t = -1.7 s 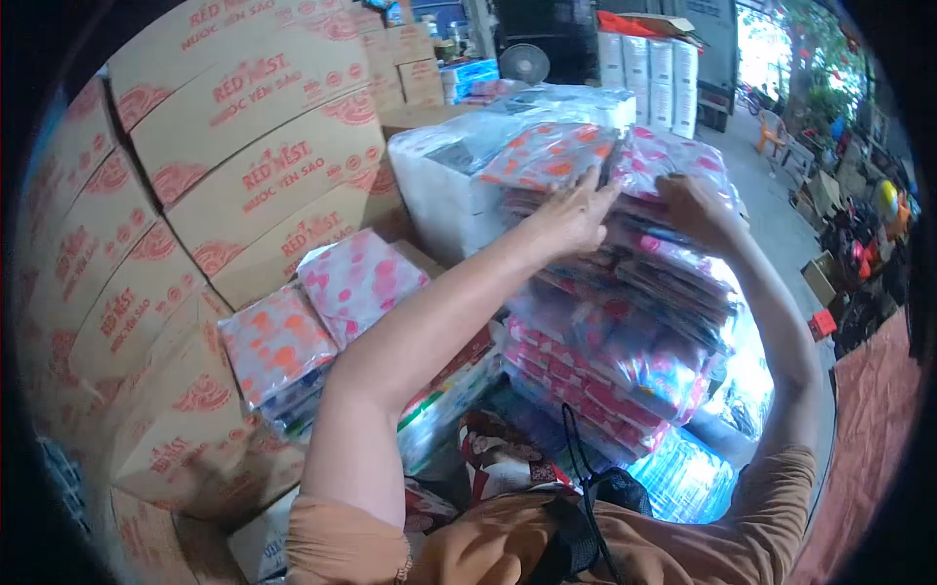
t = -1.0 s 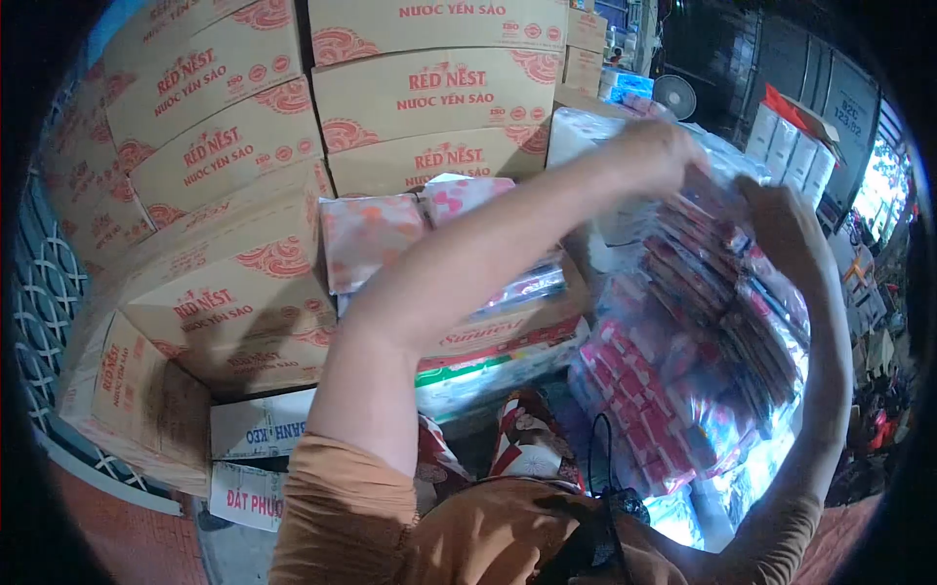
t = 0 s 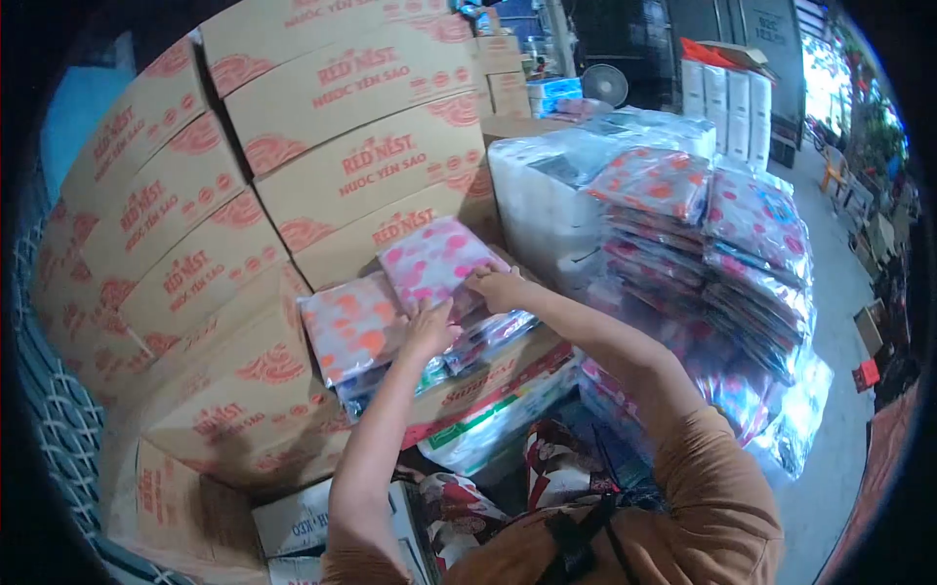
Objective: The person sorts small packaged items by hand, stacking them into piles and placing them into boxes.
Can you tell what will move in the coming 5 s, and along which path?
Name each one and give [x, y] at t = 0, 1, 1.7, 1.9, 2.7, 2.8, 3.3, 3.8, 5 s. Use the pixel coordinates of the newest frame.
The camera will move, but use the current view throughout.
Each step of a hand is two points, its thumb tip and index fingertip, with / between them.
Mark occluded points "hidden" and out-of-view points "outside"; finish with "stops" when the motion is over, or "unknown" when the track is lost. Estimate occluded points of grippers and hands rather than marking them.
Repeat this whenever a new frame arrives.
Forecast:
orange polka-dot packet: [653, 181] [631, 172] [507, 173] [371, 193] [350, 306] [355, 304] [364, 316] [364, 316] hidden
navy polka-dot packet: hidden hidden hidden [657, 188] [657, 188] [657, 188] [657, 188] [638, 182] [337, 318]
left hand: [458, 326]/[451, 297] [603, 227]/[599, 158] [419, 151]/[450, 143] [313, 169]/[337, 151] [370, 352]/[364, 313] [398, 320]/[392, 286] [598, 260]/[601, 216] [607, 232]/[610, 169] [346, 380]/[339, 355]
right hand: [489, 295]/[468, 276] [646, 171]/[646, 168] [489, 152]/[477, 142] [374, 162]/[365, 158] [391, 353]/[388, 345] [427, 334]/[424, 324] [651, 214]/[652, 198] [659, 182]/[655, 176] [380, 357]/[367, 337]

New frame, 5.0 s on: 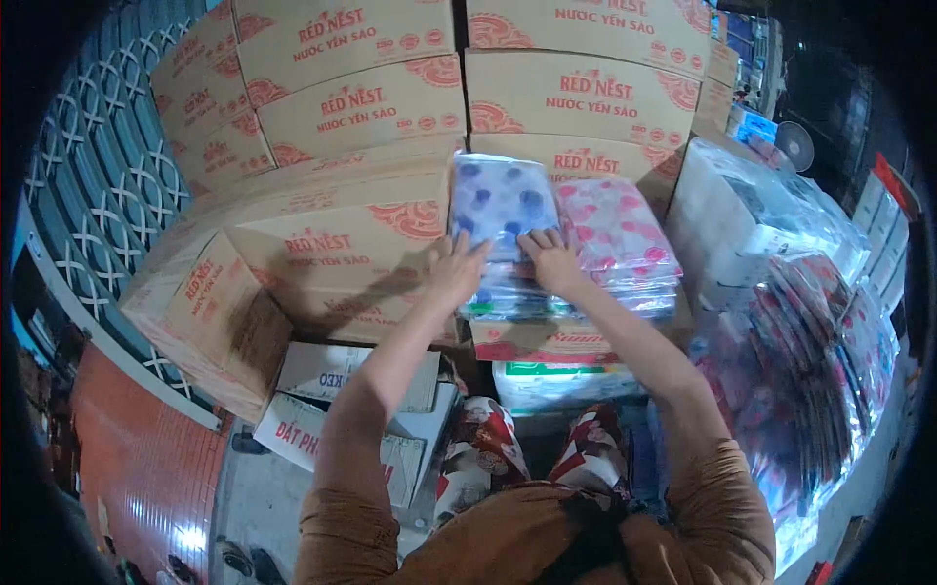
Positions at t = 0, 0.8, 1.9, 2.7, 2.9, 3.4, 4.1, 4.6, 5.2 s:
pink-dotted packet with blue label: [876, 351] [876, 351] [871, 326] [624, 123] [596, 204] [612, 211] [619, 220] stops
bright blue polka-dot packet: hidden hidden hidden [865, 354] [865, 354] [865, 354] [865, 354] [871, 336] [718, 189]
left hand: [481, 268]/[487, 242] [752, 294]/[769, 265] [860, 307]/[855, 312] [315, 492]/[324, 482] [360, 454]/[368, 438] [576, 352]/[576, 318] [804, 332]/[821, 292] [848, 344]/[882, 315] [709, 122]/[721, 124]
right hand: [525, 264]/[523, 240] [797, 297]/[795, 271] [866, 346]/[868, 341] [673, 124]/[666, 107] [628, 230]/[620, 218] [642, 258]/[633, 242] [854, 392]/[866, 360] [887, 368]/[887, 347] [773, 180]/[772, 173]

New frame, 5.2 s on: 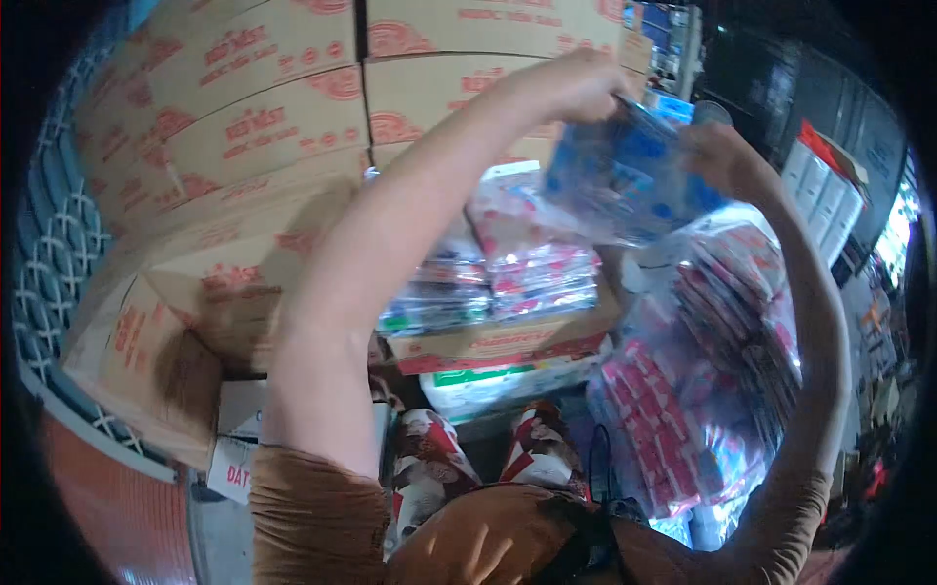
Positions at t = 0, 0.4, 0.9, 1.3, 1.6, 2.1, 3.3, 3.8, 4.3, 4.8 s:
bright blue polka-dot packet: [630, 175] [403, 167] [405, 211] [395, 217] stops
pink-dotted packet with blue label: hidden [807, 331] [807, 331] [807, 331] [807, 331] [788, 308] [520, 145] [502, 222] [517, 218] [528, 212]
left hand: [613, 109]/[627, 110] [376, 213]/[391, 186] [391, 288]/[386, 247] [552, 300]/[564, 256] [705, 341]/[737, 302] [766, 330]/[799, 304] [489, 186]/[509, 162] [485, 266]/[487, 237] stops
right hand: [688, 161]/[686, 154] [440, 209]/[426, 185] [420, 278]/[419, 242] [681, 289]/[679, 271] [771, 353]/[789, 311] [782, 352]/[791, 328] [565, 189]/[554, 167] [536, 262]/[538, 246] [527, 267]/[527, 243] [606, 261]/[604, 248]

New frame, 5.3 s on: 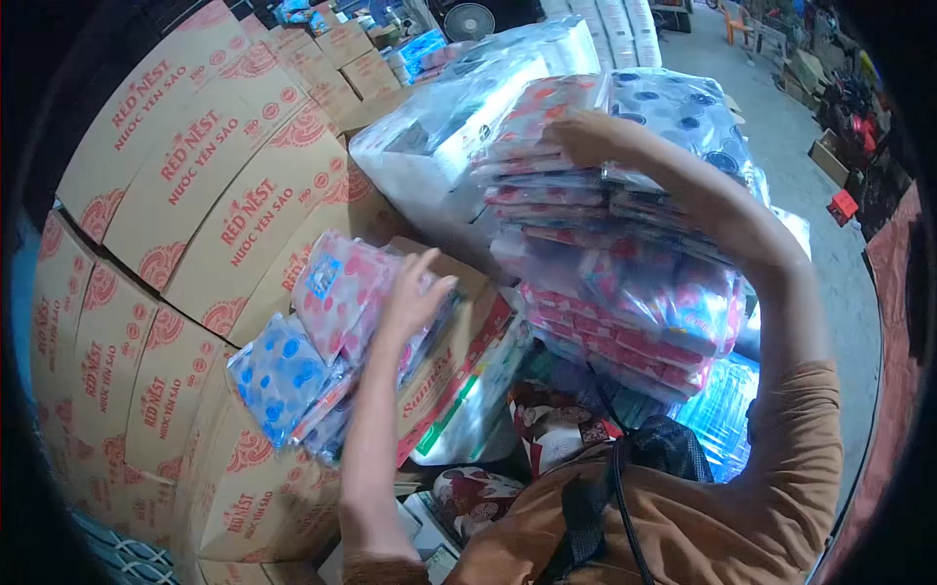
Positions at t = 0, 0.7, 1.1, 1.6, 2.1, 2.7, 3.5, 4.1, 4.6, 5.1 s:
orange polka-dot packet: [545, 114] [480, 193] [299, 249] [314, 299] [323, 285] stops
packet with large pink circles: hidden hidden [540, 135] [540, 135] [540, 135] [549, 126] [476, 212] [249, 283] [272, 366] [272, 372]
left hand: [451, 283]/[434, 251] [392, 231]/[452, 221] [273, 294]/[280, 279] [317, 323]/[274, 308] [347, 291]/[312, 266] [495, 247]/[482, 210] [419, 220]/[442, 210] [216, 341]/[214, 323] [265, 411]/[265, 405] [385, 265]/[366, 225]
right hand: [570, 150]/[564, 145] [538, 187]/[508, 184] [374, 245]/[349, 253] [358, 292]/[346, 291] [397, 272]/[389, 256] [554, 168]/[551, 158] [511, 271]/[502, 247] [309, 273]/[295, 258] [306, 369]/[308, 366] [502, 248]/[511, 231]

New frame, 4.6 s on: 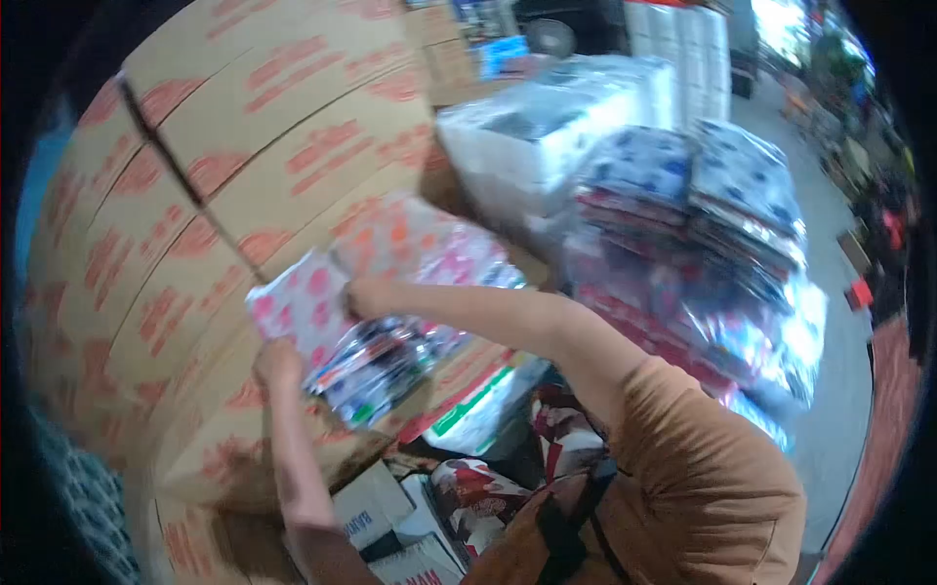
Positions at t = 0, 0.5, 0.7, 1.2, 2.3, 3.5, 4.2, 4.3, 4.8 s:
navy polka-dot packet: [747, 178] [747, 178] [747, 178] [752, 171] [418, 167] [397, 238] stops
left hand: [292, 350]/[292, 344] [493, 223]/[485, 181] [646, 196]/[641, 152] [716, 217]/[723, 185] [368, 179]/[383, 155] [543, 248]/[538, 209] [692, 228]/[710, 200] [691, 225]/[706, 194] [670, 239]/[680, 194]
right hand: [351, 316]/[352, 314] [623, 231]/[628, 220] [714, 212]/[709, 185] [758, 220]/[759, 212] [465, 148]/[438, 137] [623, 220]/[615, 202] [739, 229]/[728, 214] [740, 222]/[731, 216] [737, 222]/[738, 216]

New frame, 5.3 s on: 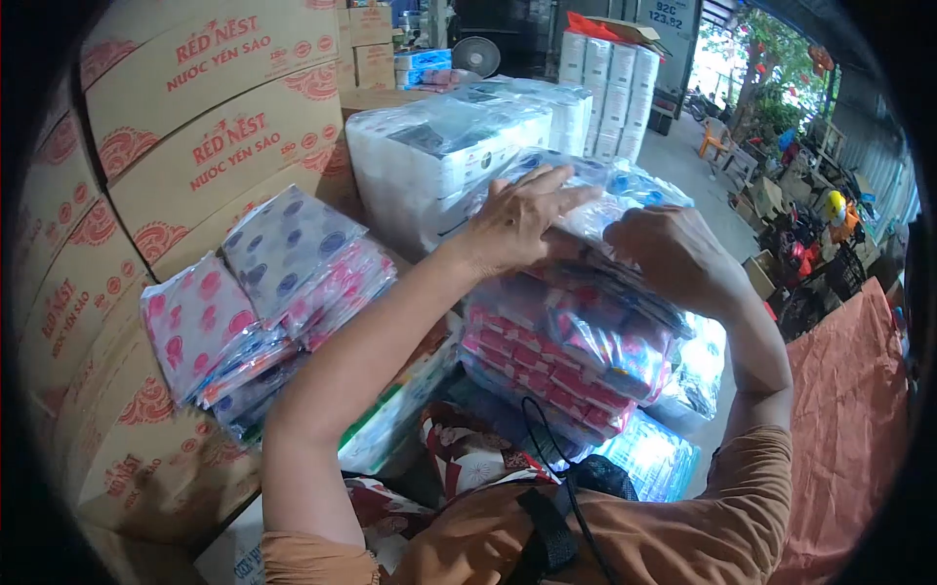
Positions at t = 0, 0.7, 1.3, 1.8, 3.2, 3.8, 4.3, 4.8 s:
orange-dotted packet with blue label: [600, 212] [198, 193] [191, 309] stops
blue-dotted packet with blue label: [651, 187] [651, 187] [651, 187] [651, 187] [598, 221] [246, 208] [204, 124] [271, 235]
left hand: [578, 257]/[594, 189] [157, 228]/[173, 184] [201, 390]/[189, 355] [323, 336]/[320, 284] [552, 214]/[580, 186] [202, 230]/[209, 172] [154, 119]/[164, 65] [262, 309]/[243, 281]
right hand: [633, 254]/[624, 247] [262, 180]/[243, 172] [247, 349]/[225, 324] [499, 235]/[494, 223] [648, 266]/[644, 216] [318, 140]/[282, 121] [274, 33]/[245, 21] [325, 262]/[309, 239]

